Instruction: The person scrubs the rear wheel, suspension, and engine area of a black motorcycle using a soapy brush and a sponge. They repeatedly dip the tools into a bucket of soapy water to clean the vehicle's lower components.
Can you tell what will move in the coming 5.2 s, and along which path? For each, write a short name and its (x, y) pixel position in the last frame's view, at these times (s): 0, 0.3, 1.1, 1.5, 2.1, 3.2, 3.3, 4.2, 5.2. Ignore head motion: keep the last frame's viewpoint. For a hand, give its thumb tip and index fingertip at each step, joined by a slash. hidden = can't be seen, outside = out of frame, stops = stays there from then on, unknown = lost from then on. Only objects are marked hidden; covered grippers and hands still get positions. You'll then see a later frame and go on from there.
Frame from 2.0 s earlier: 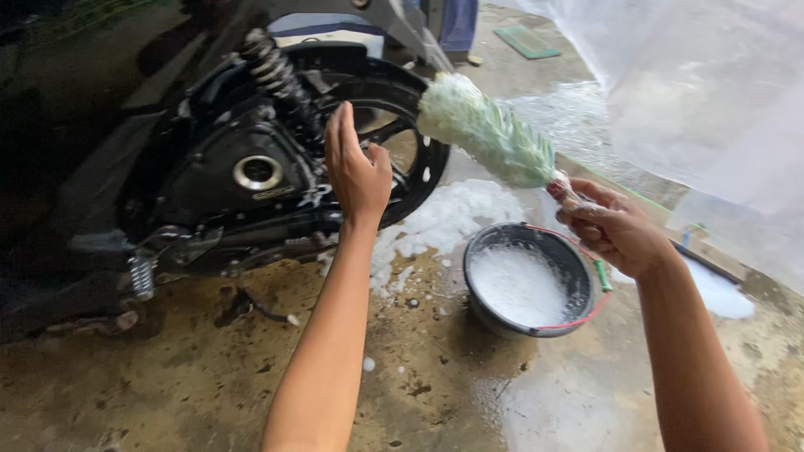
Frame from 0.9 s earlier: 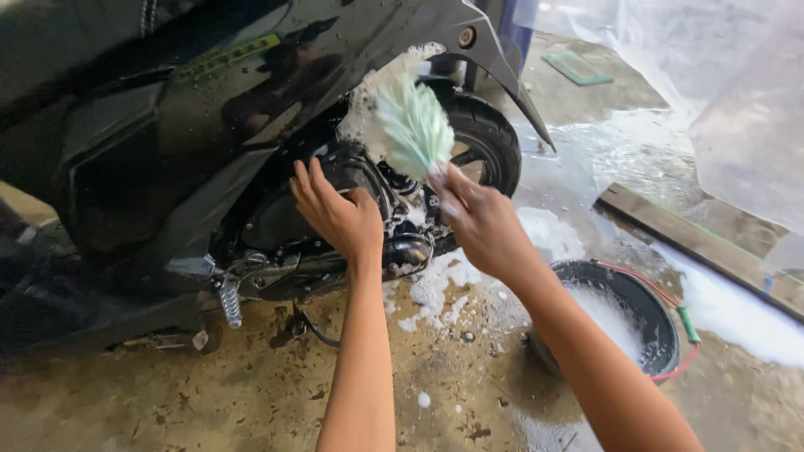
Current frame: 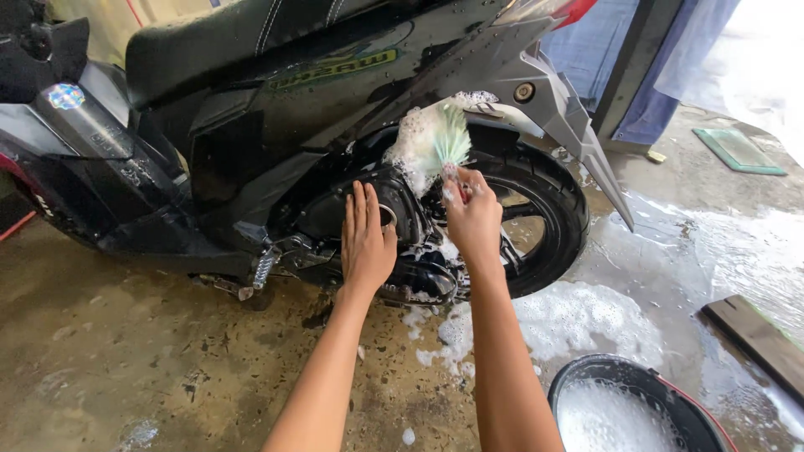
pale green bristle brush: (448, 143) (474, 174) (450, 146) (444, 176) (444, 144) (443, 162) (444, 175) (450, 164) (455, 159)
left hand: (390, 228)/(369, 185) (389, 236)/(371, 187) (369, 242)/(376, 192) (367, 240)/(373, 190) (370, 245)/(379, 195) stops
right hand: (446, 185)/(450, 171) (494, 245)/(499, 222) (445, 199)/(453, 175) (484, 265)/(483, 233) (446, 196)/(450, 171) (448, 223)/(448, 197) (455, 248)/(454, 220) (445, 227)/(453, 198) (445, 214)/(459, 191)

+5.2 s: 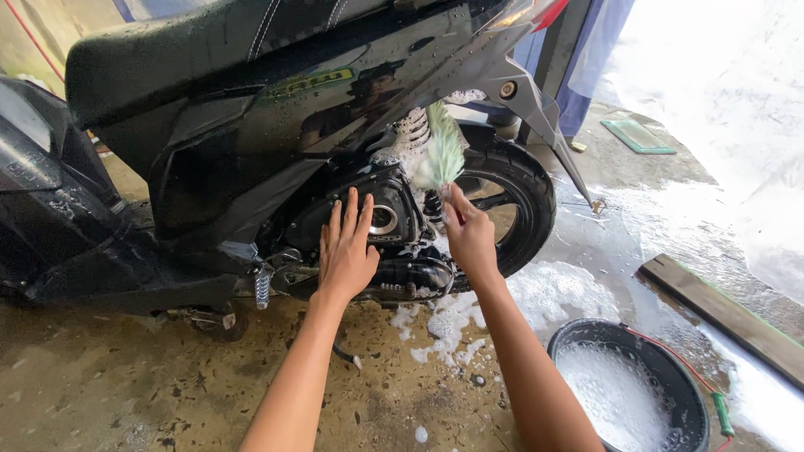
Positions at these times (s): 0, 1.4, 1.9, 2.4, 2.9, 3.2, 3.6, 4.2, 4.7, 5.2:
pale green bristle brush: (443, 153) (480, 191) (425, 172) (408, 151) (441, 167) (407, 136) (402, 136) (402, 139) (408, 142) (411, 135)
left hand: (371, 247)/(370, 195) (363, 250)/(368, 195) (361, 250)/(361, 199) (360, 252)/(357, 203) (356, 258)/(358, 207) (359, 256)/(356, 203) (363, 255)/(358, 202) (364, 257)/(356, 204) stops
right hand: (441, 205)/(449, 183) (530, 268)/(522, 237) (468, 232)/(456, 203) (414, 195)/(415, 166) (502, 235)/(498, 204) (440, 177)/(422, 160) (429, 175)/(420, 167) (424, 170)/(415, 162) (455, 180)/(443, 174) (447, 168)/(437, 161)

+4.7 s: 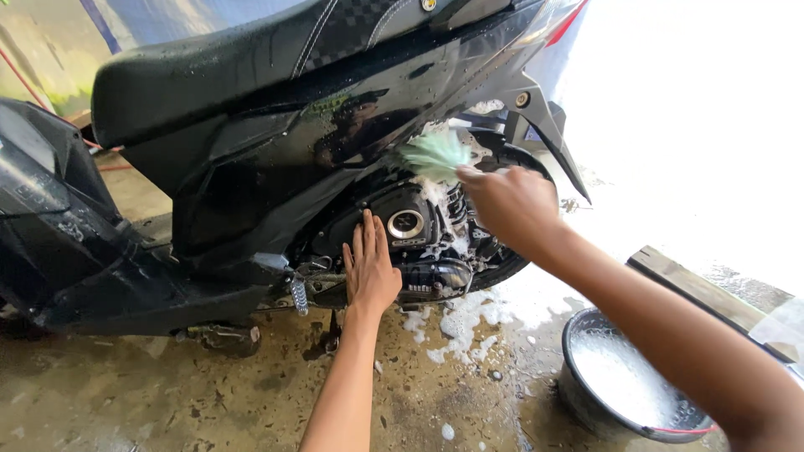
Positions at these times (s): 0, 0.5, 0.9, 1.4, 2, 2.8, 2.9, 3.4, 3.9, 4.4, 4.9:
pale green bristle brush: (438, 157) (436, 150) (433, 155) (454, 163) (442, 158) (432, 155) (434, 159) (539, 170) (464, 155) (492, 184) (468, 165)
right hand: (486, 190)/(471, 185) (472, 180)/(461, 174) (458, 181)/(449, 176) (511, 212)/(485, 187) (477, 181)/(461, 171) (454, 178)/(448, 163) (458, 184)/(453, 166) (641, 216)/(627, 212) (477, 186)/(478, 174) (521, 235)/(513, 214) (474, 204)/(471, 188)

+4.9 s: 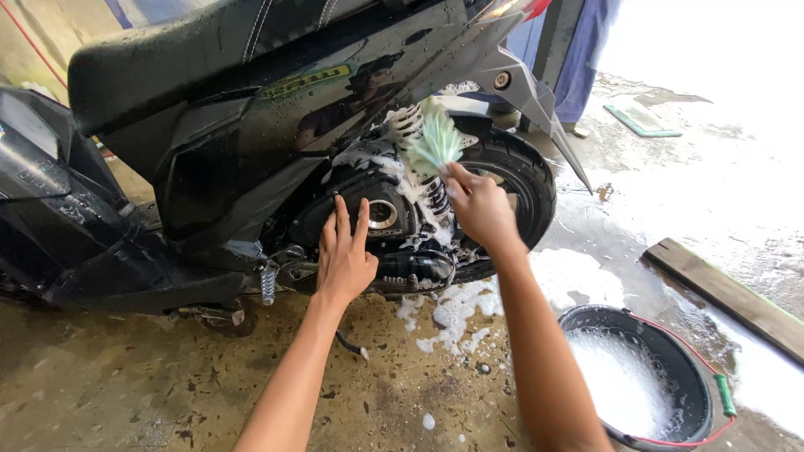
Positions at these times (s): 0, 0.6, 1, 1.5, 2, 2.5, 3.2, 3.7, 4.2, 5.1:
pale green bristle brush: (437, 144) (461, 179) (438, 151) (440, 165) (498, 211) (467, 196) (455, 198) (450, 200) (447, 203) (443, 203)
right hand: (442, 186)/(444, 169) (492, 244)/(485, 224) (440, 202)/(441, 186) (446, 236)/(442, 209) (555, 260)/(540, 251) (500, 237)/(495, 226) (453, 223)/(470, 234) (455, 249)/(464, 245) (452, 255)/(457, 240) (453, 254)/(455, 238)

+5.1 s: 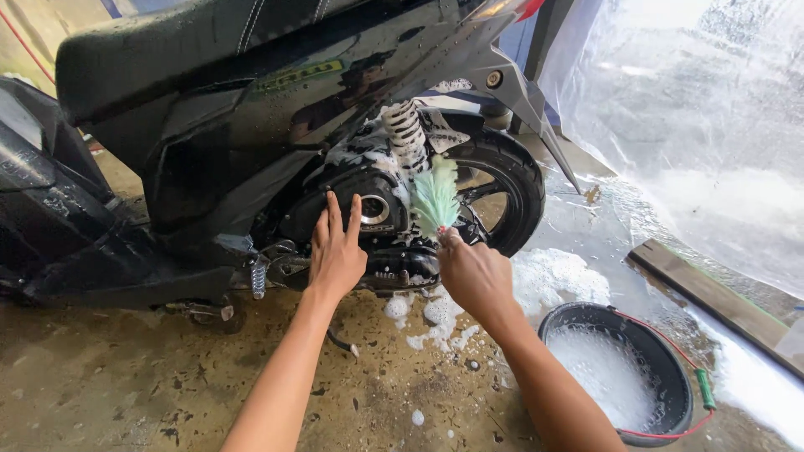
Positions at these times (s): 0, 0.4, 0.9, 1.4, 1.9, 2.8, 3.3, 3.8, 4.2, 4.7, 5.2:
pale green bristle brush: (436, 200) (483, 191) (412, 171) (408, 174) (421, 199) (419, 192) (418, 185) (416, 189) (420, 194) (425, 207) (445, 261)
right hand: (444, 250)/(447, 234) (539, 234)/(538, 227) (442, 223)/(440, 207) (425, 221)/(424, 198) (438, 250)/(434, 230) (434, 244)/(433, 222) (430, 230)/(431, 210) (424, 233)/(425, 213) (431, 252)/(434, 228) (440, 271)/(439, 248) (492, 337)/(480, 336)

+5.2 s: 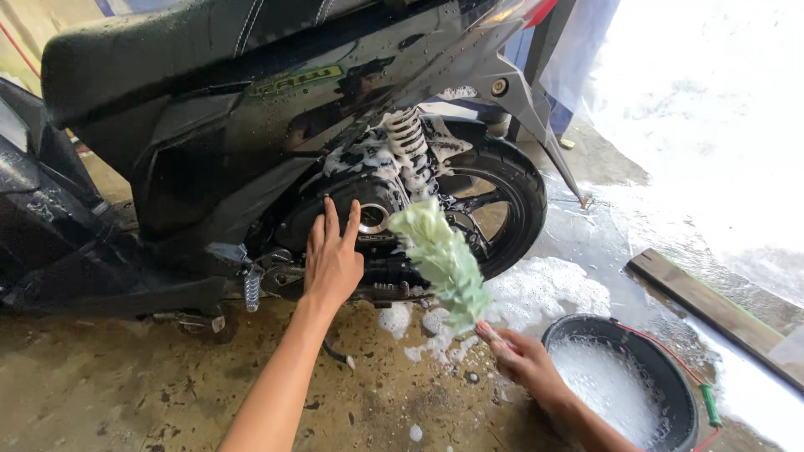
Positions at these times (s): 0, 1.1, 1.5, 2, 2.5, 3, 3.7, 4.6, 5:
pale green bristle brush: (445, 266) (431, 229) (414, 201) (419, 212) (413, 208) (406, 179) (404, 170) stops
right hand: (493, 345)/(480, 343) (453, 276)/(452, 262) (425, 221)/(418, 210) (434, 253)/(433, 236) (414, 244)/(418, 240) (409, 204)/(409, 189) (417, 207)/(406, 193) (412, 192)/(398, 191) (422, 189)/(407, 184)

